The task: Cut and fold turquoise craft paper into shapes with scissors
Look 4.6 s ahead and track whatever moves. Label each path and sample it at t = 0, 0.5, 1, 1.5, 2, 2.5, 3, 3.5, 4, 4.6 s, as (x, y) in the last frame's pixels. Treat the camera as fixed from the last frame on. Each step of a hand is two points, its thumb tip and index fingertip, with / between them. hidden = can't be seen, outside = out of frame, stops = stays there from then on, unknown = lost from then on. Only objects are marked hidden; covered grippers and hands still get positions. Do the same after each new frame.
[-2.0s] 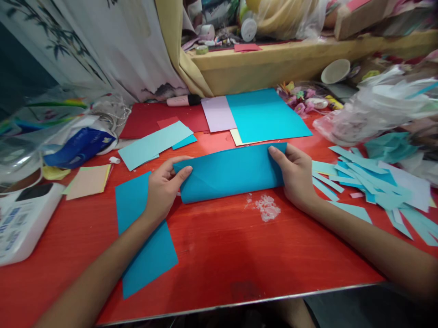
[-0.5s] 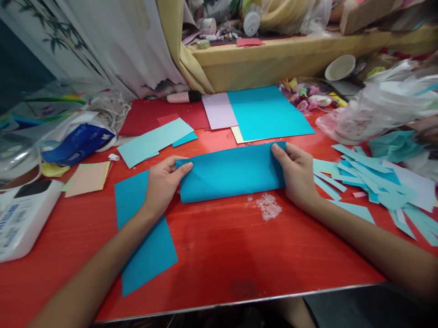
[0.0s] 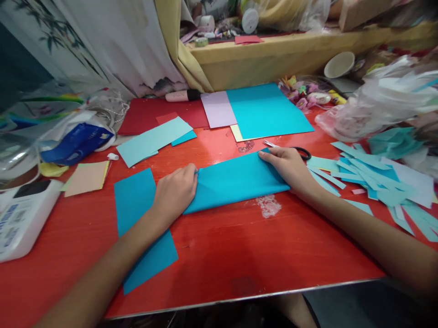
folded turquoise paper sheet: (233, 181) (235, 181) (234, 180) (231, 183) (228, 183) (231, 184) (233, 185) (233, 185) (221, 185) (223, 183)
left hand: (198, 175)/(195, 174) (205, 183)/(212, 176) (215, 193)/(215, 174) (214, 195)/(214, 174) (273, 216)/(276, 200) (210, 233)/(229, 210) (170, 245)/(193, 218) (174, 248)/(190, 220) (183, 244)/(176, 216) (223, 208)/(227, 196)
right hand: (259, 153)/(273, 164) (255, 156)/(263, 165) (221, 222)/(210, 187) (279, 228)/(260, 202) (300, 221)/(281, 198) (299, 223)/(281, 199) (298, 222)/(285, 196) (301, 221)/(288, 197) stops

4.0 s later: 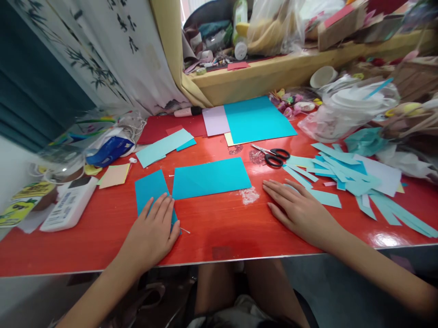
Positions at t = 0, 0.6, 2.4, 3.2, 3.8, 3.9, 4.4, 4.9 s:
folded turquoise paper sheet: (211, 179) (212, 177) (265, 202) (238, 206) (239, 208) (239, 210) (238, 211) (230, 200)
left hand: (179, 221)/(175, 202) (210, 195)/(215, 188) (215, 199)/(206, 214) (209, 168)/(207, 174) (204, 171)/(206, 176) (204, 171)/(206, 176) (200, 171)/(202, 176) (193, 166)/(194, 171)
right hand: (271, 204)/(263, 188) (271, 205)/(261, 188) (291, 138)/(313, 154) (211, 175)/(213, 180) (208, 170)/(207, 176) (208, 171)/(206, 177) (211, 174)/(208, 178) (223, 174)/(220, 179)

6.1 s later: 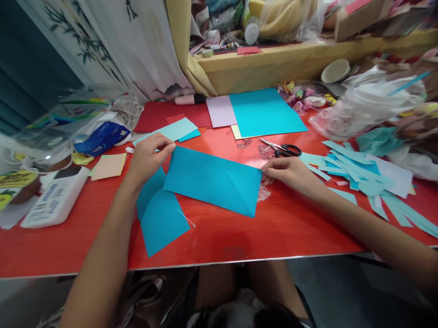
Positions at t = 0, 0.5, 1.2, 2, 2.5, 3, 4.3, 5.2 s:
folded turquoise paper sheet: (214, 180) (234, 179) (231, 198) (226, 197) (220, 196) (202, 184) (202, 166) (205, 176)
left hand: (177, 147)/(177, 153) (192, 156)/(193, 162) (193, 160)/(192, 166) (196, 156)/(193, 159) (188, 153)/(187, 156) (169, 143)/(169, 148) stops
right hand: (263, 172)/(261, 178) (261, 152)/(253, 150) (200, 160)/(198, 165) (199, 156)/(196, 162) (200, 157)/(196, 162) (211, 161)/(207, 166) (186, 145)/(179, 143) (177, 143)/(176, 147)

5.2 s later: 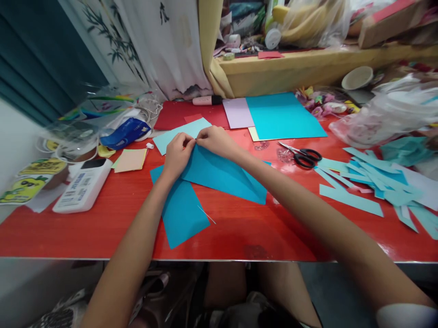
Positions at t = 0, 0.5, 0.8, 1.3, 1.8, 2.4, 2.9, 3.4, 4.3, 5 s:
folded turquoise paper sheet: (224, 175) (226, 177) (225, 176) (225, 173) (220, 170) (224, 163) (220, 176) (223, 175) (214, 172) (221, 177)
left hand: (194, 141)/(194, 145) (197, 145)/(197, 149) (194, 144)/(195, 148) (193, 144)/(193, 148) (188, 143)/(189, 147) (192, 140)/(193, 143) (193, 139)/(193, 142) (194, 140)/(195, 144) (183, 136)/(185, 140) (193, 144)/(194, 147)
right hand: (200, 140)/(197, 144) (214, 149)/(218, 155) (225, 152)/(226, 158) (253, 158)/(253, 163) (279, 164)/(279, 170) (209, 142)/(205, 140) (196, 140)/(197, 146) (201, 143)/(208, 149) (242, 159)/(241, 165) (259, 148)/(254, 150)

